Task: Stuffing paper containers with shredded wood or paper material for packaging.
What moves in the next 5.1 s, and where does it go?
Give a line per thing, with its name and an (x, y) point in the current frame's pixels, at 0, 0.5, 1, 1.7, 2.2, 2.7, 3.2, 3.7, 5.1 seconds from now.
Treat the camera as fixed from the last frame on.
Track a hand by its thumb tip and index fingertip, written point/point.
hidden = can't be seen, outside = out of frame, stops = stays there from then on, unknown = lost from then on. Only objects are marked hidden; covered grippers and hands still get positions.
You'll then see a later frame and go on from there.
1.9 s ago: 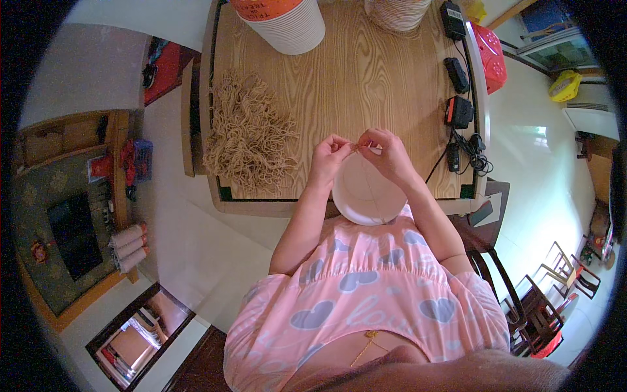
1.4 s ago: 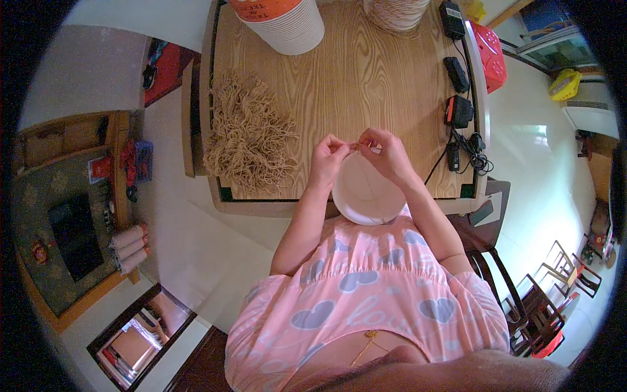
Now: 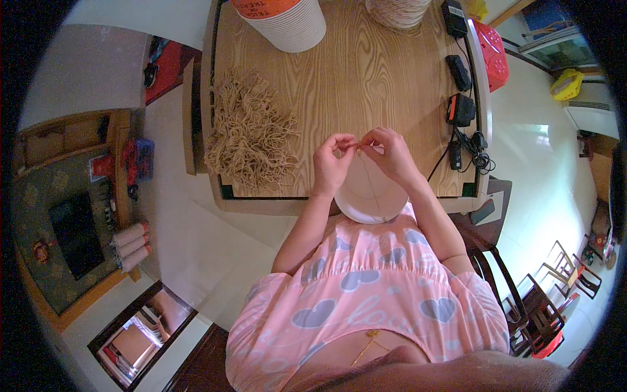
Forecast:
piece of brown twine: (359, 152) (359, 152) (359, 151) (359, 152) (361, 151) (364, 150) (362, 147) (363, 149) (354, 139)

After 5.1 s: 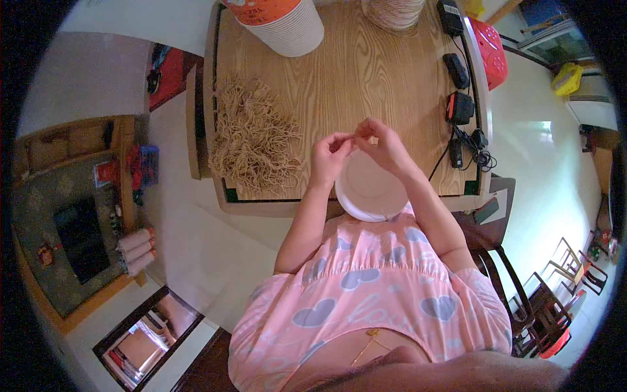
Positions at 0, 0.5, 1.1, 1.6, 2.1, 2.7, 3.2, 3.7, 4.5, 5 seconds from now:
orange and green paper bucket: (371, 185) (374, 186) (373, 185) (374, 185) (373, 184) (373, 184) (375, 182) (375, 179) (357, 182) (361, 181)
left hand: (350, 141)/(352, 138) (347, 142)/(348, 140) (354, 144)/(355, 138) (350, 145)/(350, 139) (347, 140)/(348, 133) (343, 140)/(345, 133) (343, 131)/(342, 131) (350, 134)/(349, 132) (339, 127)/(336, 124) (347, 131)/(346, 134)
right hand: (358, 140)/(360, 136) (361, 145)/(362, 140) (364, 143)/(365, 140) (363, 141)/(366, 139) (358, 139)/(361, 136) (358, 139)/(361, 136) (354, 134)/(359, 135) (355, 126)/(355, 129) (349, 137)/(349, 137) (361, 135)/(363, 135)

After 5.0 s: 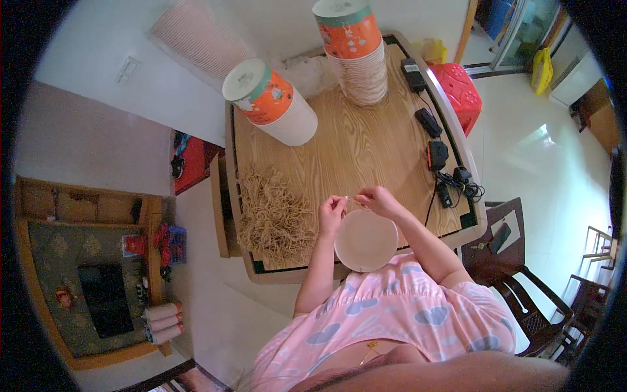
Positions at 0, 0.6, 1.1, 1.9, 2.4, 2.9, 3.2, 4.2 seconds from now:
orange and green paper bucket: (365, 238) (370, 238) (371, 239) (371, 238) (376, 240) (378, 240) (378, 239) (375, 231)
piece of brown twine: (353, 201) (354, 200) (358, 201) (364, 202) (373, 206) (371, 207) (368, 203) (374, 223)
left hand: (347, 199)/(347, 202) (349, 198)/(348, 199) (350, 202)/(351, 204) (361, 200)/(361, 201) (350, 204)/(349, 202) (370, 209)/(370, 211) (366, 205)/(365, 206) (368, 219)/(369, 219)
right hand: (358, 201)/(361, 201) (355, 197)/(358, 199) (360, 195)/(362, 198) (366, 197)/(367, 201) (374, 204)/(375, 208) (371, 207)/(373, 211) (371, 204)/(373, 207) (379, 225)/(376, 216)

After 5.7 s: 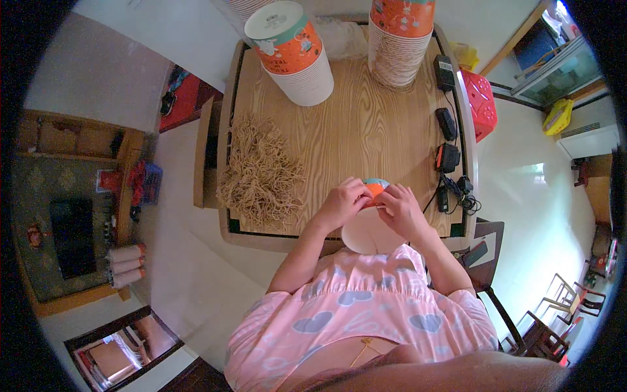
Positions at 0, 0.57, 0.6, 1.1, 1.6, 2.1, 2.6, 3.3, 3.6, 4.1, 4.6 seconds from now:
orange and green paper bucket: (374, 217) (374, 217) (374, 217) (372, 216) (364, 208) (365, 199) (363, 195) (375, 184) (375, 164) outside outside
piece of brown twine: (375, 206) (375, 206) (375, 206) (375, 204) (371, 183) (361, 184) (362, 185) (383, 155) (394, 139) hidden hidden
left hand: (366, 198)/(367, 195) (368, 199)/(366, 196) (368, 199)/(366, 196) (366, 195)/(365, 190) (351, 186)/(351, 180) (363, 186)/(365, 174) (343, 196)/(334, 187) (345, 180)/(349, 160) (351, 169)/(350, 146) (334, 141)/(320, 127) (333, 146)/(320, 131)
right hand: (382, 209)/(380, 202) (382, 210)/(381, 201) (381, 210)/(380, 201) (384, 210)/(382, 202) (394, 196)/(396, 180) (362, 193)/(362, 181) (365, 187)/(365, 188) (398, 147)/(399, 148) (404, 136)/(395, 125) unknown

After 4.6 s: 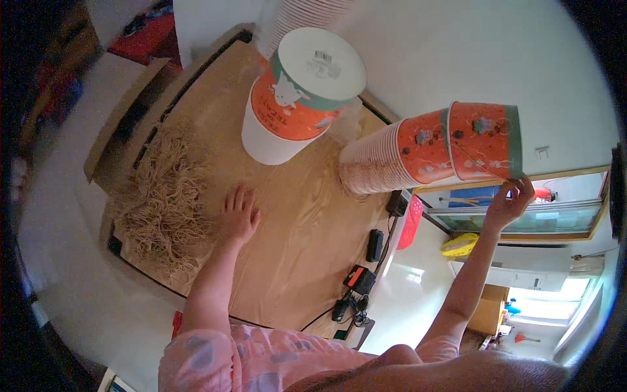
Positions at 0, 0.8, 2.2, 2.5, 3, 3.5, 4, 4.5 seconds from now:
orange and green paper bucket: (485, 141) (451, 139) (441, 145) (444, 140) stops
orange and green paper bucket: (309, 83) (309, 83) (309, 83) (309, 83) (309, 83) (309, 83) (311, 84) (357, 86)
left hand: (257, 213)/(252, 191) (256, 212)/(250, 191) (256, 213)/(251, 191) (258, 210)/(251, 190) (259, 211)/(252, 190) (253, 195)/(246, 176) (260, 98)/(260, 99) (271, 68)/(272, 71)
right hand: (512, 182)/(519, 175) (488, 173)/(493, 164) (462, 181)/(475, 168) (411, 200)/(412, 190) (360, 162)/(361, 155) (337, 128)/(332, 128) (348, 135)/(343, 135) (395, 131)/(383, 120)

